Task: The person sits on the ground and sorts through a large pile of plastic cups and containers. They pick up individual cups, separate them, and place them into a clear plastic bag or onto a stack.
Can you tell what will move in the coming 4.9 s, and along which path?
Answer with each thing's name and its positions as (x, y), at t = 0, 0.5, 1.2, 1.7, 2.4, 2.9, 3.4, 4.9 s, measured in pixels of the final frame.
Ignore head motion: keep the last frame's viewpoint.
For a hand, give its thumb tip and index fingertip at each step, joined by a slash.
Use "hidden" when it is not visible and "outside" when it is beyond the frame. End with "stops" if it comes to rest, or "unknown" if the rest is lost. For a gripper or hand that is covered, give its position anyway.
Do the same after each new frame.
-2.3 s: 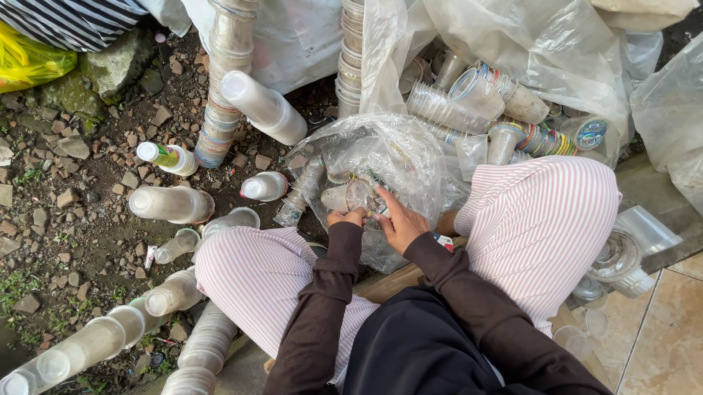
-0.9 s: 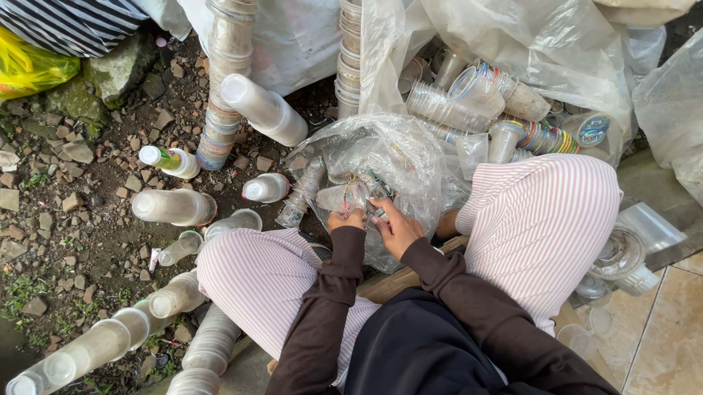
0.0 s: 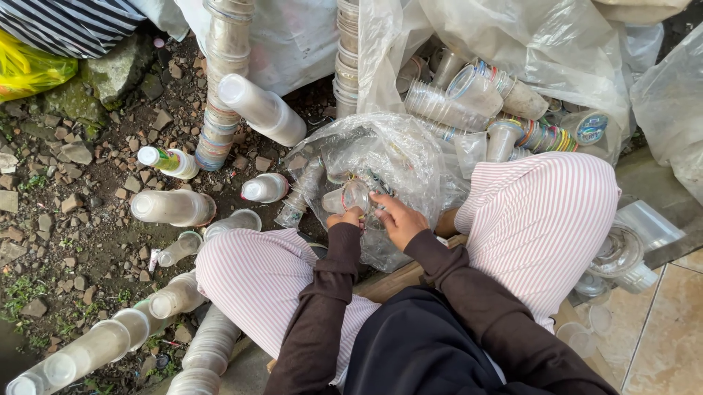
clear plastic cup: (345, 200) (344, 197) (347, 202) (363, 202) (351, 194) (341, 198) (345, 202) (337, 202)
red, white and blue utility knife: hidden (423, 228) (424, 226) (405, 220) (411, 227) (415, 233) (421, 228) (412, 233)
left hand: (358, 212)/(361, 218) (360, 214)/(348, 214) (362, 218)/(358, 221) (371, 219)/(367, 223) (358, 202)/(339, 205) (348, 206)/(347, 214) (357, 218)/(354, 224) (356, 214)/(350, 217)
right hand: (378, 214)/(370, 197) (379, 226)/(375, 203) (382, 221)/(377, 205) (381, 212)/(387, 205) (381, 217)/(380, 195) (374, 224)/(373, 199) (375, 220)/(373, 198) (371, 221)/(366, 206)

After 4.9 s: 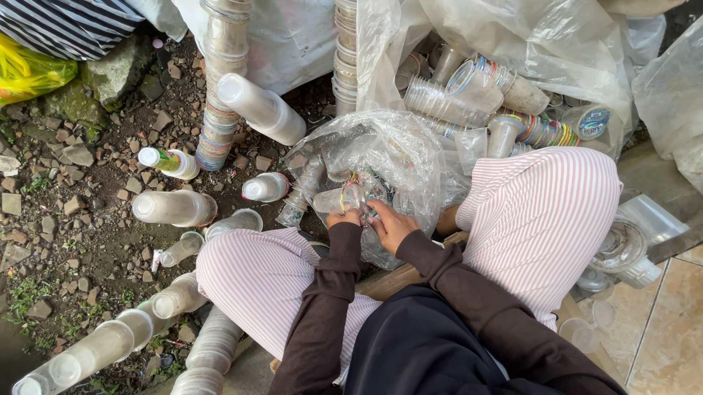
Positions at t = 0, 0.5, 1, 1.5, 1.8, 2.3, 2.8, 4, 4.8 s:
red, white and blue utility knife: (413, 232) (421, 221) (394, 223) (413, 229) (414, 226) (423, 217) (393, 216) (417, 227) (394, 221)
left hand: (357, 212)/(350, 215) (360, 213)/(357, 218) (348, 201)/(348, 205) (349, 207)/(346, 212) (350, 208)/(346, 213) (353, 208)/(350, 211) (351, 203)/(348, 210) (353, 209)/(344, 210) (347, 206)/(350, 206)
right hand: (372, 220)/(367, 205) (373, 212)/(368, 191) (373, 216)/(363, 200) (370, 218)/(366, 198) (371, 214)/(367, 197) (374, 209)/(373, 179) (377, 212)/(372, 191) (370, 216)/(365, 195) (373, 218)/(364, 198)

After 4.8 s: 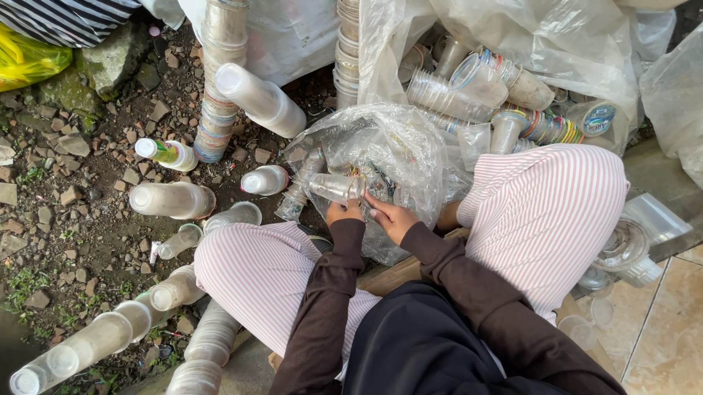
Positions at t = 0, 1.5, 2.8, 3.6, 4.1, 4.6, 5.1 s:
clear plastic cup: (336, 188) (339, 192) (365, 195) (373, 184) (361, 182) (339, 191) (351, 196)
red, white and blue utility knife: (395, 218) (418, 225) (408, 220) (412, 204) (411, 203) (396, 218) (400, 206)
left hand: (348, 202)/(351, 202) (349, 204)/(356, 217) (362, 208)/(364, 220) (361, 198)/(359, 211) (372, 204)/(371, 205) (359, 184)/(358, 199) (371, 195)/(372, 208)
right hand: (374, 215)/(365, 194) (375, 217)/(367, 197) (382, 199)/(389, 198) (392, 192)/(393, 188) (391, 189)/(392, 185) (375, 217)/(373, 194) (387, 197)/(386, 170)

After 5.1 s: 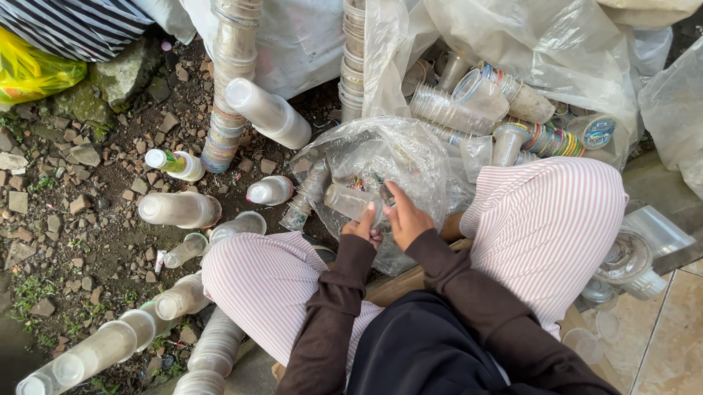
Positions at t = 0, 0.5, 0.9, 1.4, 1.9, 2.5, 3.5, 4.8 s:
red, white and blue utility knife: (401, 213) (399, 227) (399, 227) (402, 215) (404, 213) (401, 216) (398, 223) (397, 222)
left hand: (373, 203)/(374, 215) (360, 200)/(355, 214) (363, 200)/(354, 209) (372, 205)/(371, 206) (376, 202)/(375, 208) (364, 197)/(365, 198) (357, 194)/(365, 207) (361, 197)/(363, 217)
right hand: (388, 204)/(387, 177) (382, 225)/(379, 199) (383, 220)/(377, 195) (386, 210)/(379, 189) (389, 207)/(384, 182) (385, 207)/(380, 184) (380, 218)/(375, 191) (378, 217)/(375, 187)

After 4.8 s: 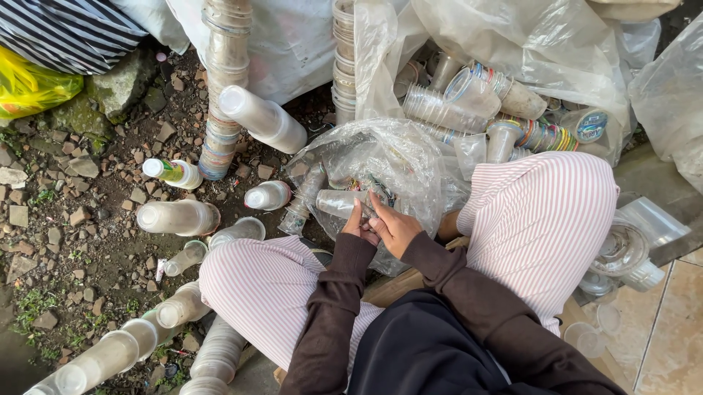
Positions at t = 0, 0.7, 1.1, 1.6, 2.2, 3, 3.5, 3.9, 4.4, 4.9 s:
clear plastic cup: (344, 204) (352, 201) (371, 212) (364, 206) (355, 205) (368, 210) (373, 204) (375, 196) (375, 207) (354, 208)
red, white and blue utility knife: (392, 223) (403, 221) (407, 212) (405, 206) (397, 216) (412, 218) (417, 219) (419, 217) (418, 224) (402, 247)
left hand: (356, 199)/(359, 219) (349, 195)/(368, 205) (344, 197)/(365, 216) (356, 205)/(356, 193) (357, 207)/(360, 198) (353, 209)/(354, 197) (354, 203)/(356, 196) (356, 205)/(356, 191) (398, 228)/(363, 179) (374, 215)/(339, 191)
right hand: (373, 218)/(370, 189) (384, 193)/(372, 179) (383, 200)/(388, 198) (383, 200)/(391, 181) (373, 213)/(363, 193) (397, 191)/(387, 177) (389, 198)/(391, 195) (396, 190)/(398, 188) (393, 201)/(394, 196) (390, 212)/(377, 195)

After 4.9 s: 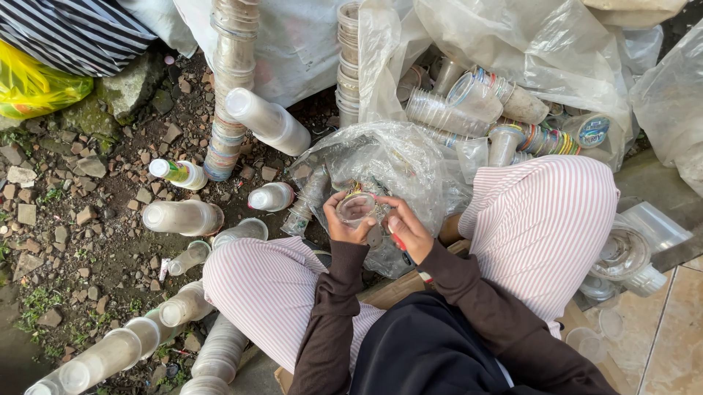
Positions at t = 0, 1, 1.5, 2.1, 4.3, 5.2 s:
clear plastic cup: (357, 211) (347, 217) (371, 223) (178, 266) hidden hidden
red, white and blue utility knife: (404, 250) (390, 241) (413, 252) (436, 230) (521, 127) (513, 86)
clear plastic cup with printed rim: (503, 147) (503, 147) (503, 147) (503, 147) (500, 150) (490, 105)
left hand: (377, 218)/(342, 194) (365, 213)/(331, 206) (391, 233)/(352, 208) (204, 265)/(140, 269) (269, 338)/(250, 338) (204, 291)/(195, 288)
right hand: (393, 216)/(380, 199) (370, 226)/(368, 194) (385, 206)/(385, 209) (421, 186)/(419, 185) (513, 125)/(524, 120) (497, 94)/(505, 91)

